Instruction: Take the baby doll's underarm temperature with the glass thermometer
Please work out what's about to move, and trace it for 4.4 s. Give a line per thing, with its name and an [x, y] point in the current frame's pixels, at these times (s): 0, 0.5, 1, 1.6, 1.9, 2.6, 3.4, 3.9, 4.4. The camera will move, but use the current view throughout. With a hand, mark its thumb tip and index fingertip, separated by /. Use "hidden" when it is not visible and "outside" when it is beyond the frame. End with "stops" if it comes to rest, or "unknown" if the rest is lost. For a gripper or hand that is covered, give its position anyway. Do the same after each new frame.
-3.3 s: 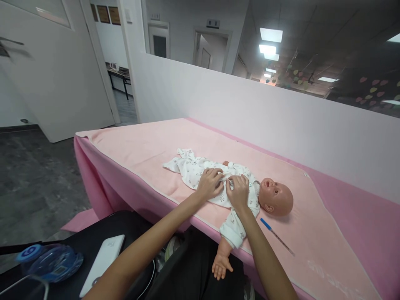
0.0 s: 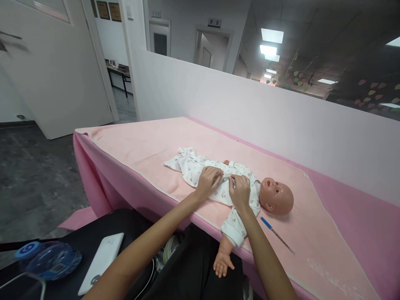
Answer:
glass thermometer with blue end: [276, 234] [276, 234] [276, 234] [276, 234] [276, 234] [276, 234] [288, 235] [286, 236] outside
clear plastic thermometer case: [283, 241] [283, 241] [283, 241] [283, 241] [283, 241] [283, 241] [297, 236] [295, 237] outside
right hand: [231, 178]/[229, 179] [231, 178]/[229, 179] [231, 178]/[229, 179] [231, 178]/[230, 179] [232, 178]/[230, 179] [250, 190]/[243, 188] [298, 236]/[296, 233] [278, 229]/[276, 235] [350, 219]/[329, 231]

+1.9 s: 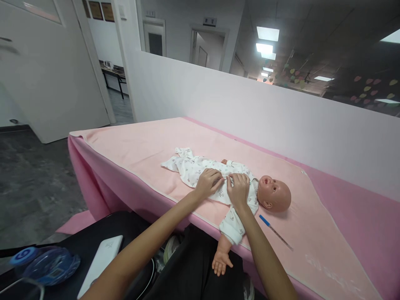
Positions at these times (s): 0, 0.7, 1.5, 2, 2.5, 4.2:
glass thermometer with blue end: [275, 232] [275, 232] [286, 232] [284, 233] outside hidden
clear plastic thermometer case: [281, 238] [281, 238] [294, 232] [292, 234] outside hidden
right hand: [229, 177]/[228, 178] [248, 188]/[241, 186] [295, 233]/[293, 230] [276, 226]/[274, 232] [344, 214]/[325, 226] unknown

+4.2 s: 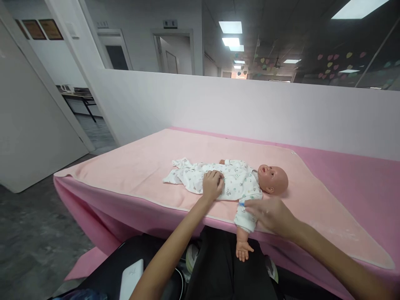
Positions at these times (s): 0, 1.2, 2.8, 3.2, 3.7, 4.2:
glass thermometer with blue end: hidden [243, 152] [243, 150] [244, 152] [254, 140] [268, 153]
clear plastic thermometer case: hidden [280, 167] [292, 176] [292, 176] [294, 177] [311, 176]
left hand: [220, 179]/[223, 180] [233, 162]/[234, 162] [241, 154]/[241, 154] [243, 156]/[241, 154] [245, 140]/[250, 140] [245, 152]/[255, 152]

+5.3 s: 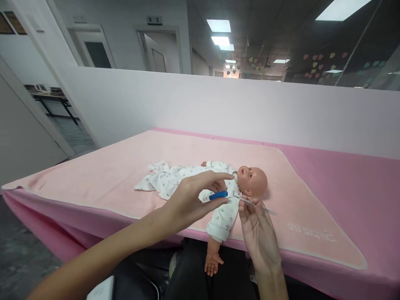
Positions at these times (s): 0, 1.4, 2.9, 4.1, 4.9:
glass thermometer with blue end: [233, 197] [258, 210] [262, 211] [260, 206] [248, 198]
clear plastic thermometer case: [258, 206] [275, 215] [275, 216] [267, 206] [256, 200]
left hand: [226, 199]/[235, 181] [253, 213]/[256, 206] [253, 213]/[252, 203] [243, 209]/[239, 207] [241, 202]/[241, 190]
right hand: [259, 203]/[253, 203] [260, 207]/[254, 207] [261, 207]/[254, 206] [289, 196]/[269, 203] [257, 192]/[251, 199]

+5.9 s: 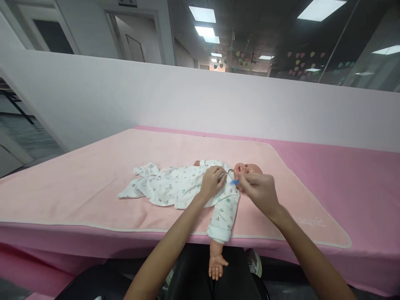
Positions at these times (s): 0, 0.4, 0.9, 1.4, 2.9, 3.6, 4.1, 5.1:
glass thermometer with blue end: [247, 181] [250, 205] [252, 208] stops
clear plastic thermometer case: [256, 180] [256, 208] [256, 216] hidden [256, 214] stops
right hand: [262, 169]/[253, 176] [246, 204]/[244, 203] [247, 215]/[243, 202] [246, 211]/[242, 199] [225, 175]/[222, 164] stops

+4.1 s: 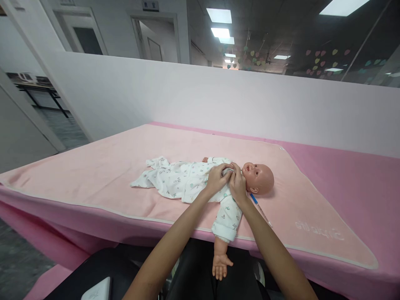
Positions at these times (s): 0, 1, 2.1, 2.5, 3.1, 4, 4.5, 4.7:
left hand: [230, 172]/[234, 169] [227, 172]/[228, 170] [217, 175]/[218, 175] [216, 174]/[218, 172] [208, 171]/[212, 170] [201, 175]/[205, 176] [203, 182]/[205, 179] [204, 182]/[205, 179]
right hand: [233, 173]/[230, 163] [234, 172]/[230, 163] [225, 176]/[220, 176] stops

